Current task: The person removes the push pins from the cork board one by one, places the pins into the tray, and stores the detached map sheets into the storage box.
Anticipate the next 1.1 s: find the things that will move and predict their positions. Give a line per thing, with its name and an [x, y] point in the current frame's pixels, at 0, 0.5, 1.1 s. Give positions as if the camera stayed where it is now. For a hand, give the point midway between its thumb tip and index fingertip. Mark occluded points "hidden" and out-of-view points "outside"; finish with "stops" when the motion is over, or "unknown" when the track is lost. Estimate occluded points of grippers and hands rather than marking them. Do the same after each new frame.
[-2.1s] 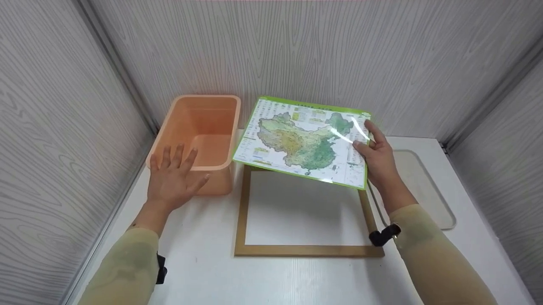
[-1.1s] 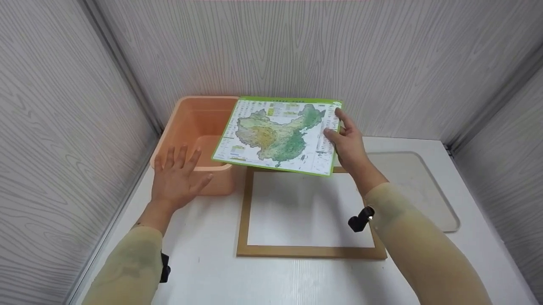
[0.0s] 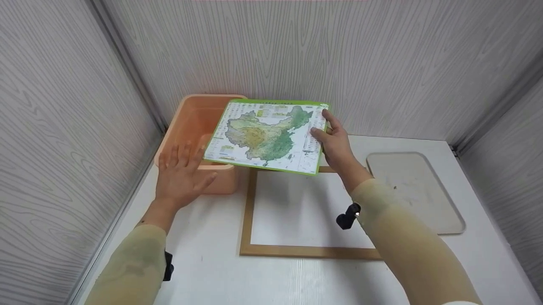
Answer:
left hand: [206, 156] [211, 156] [221, 155]

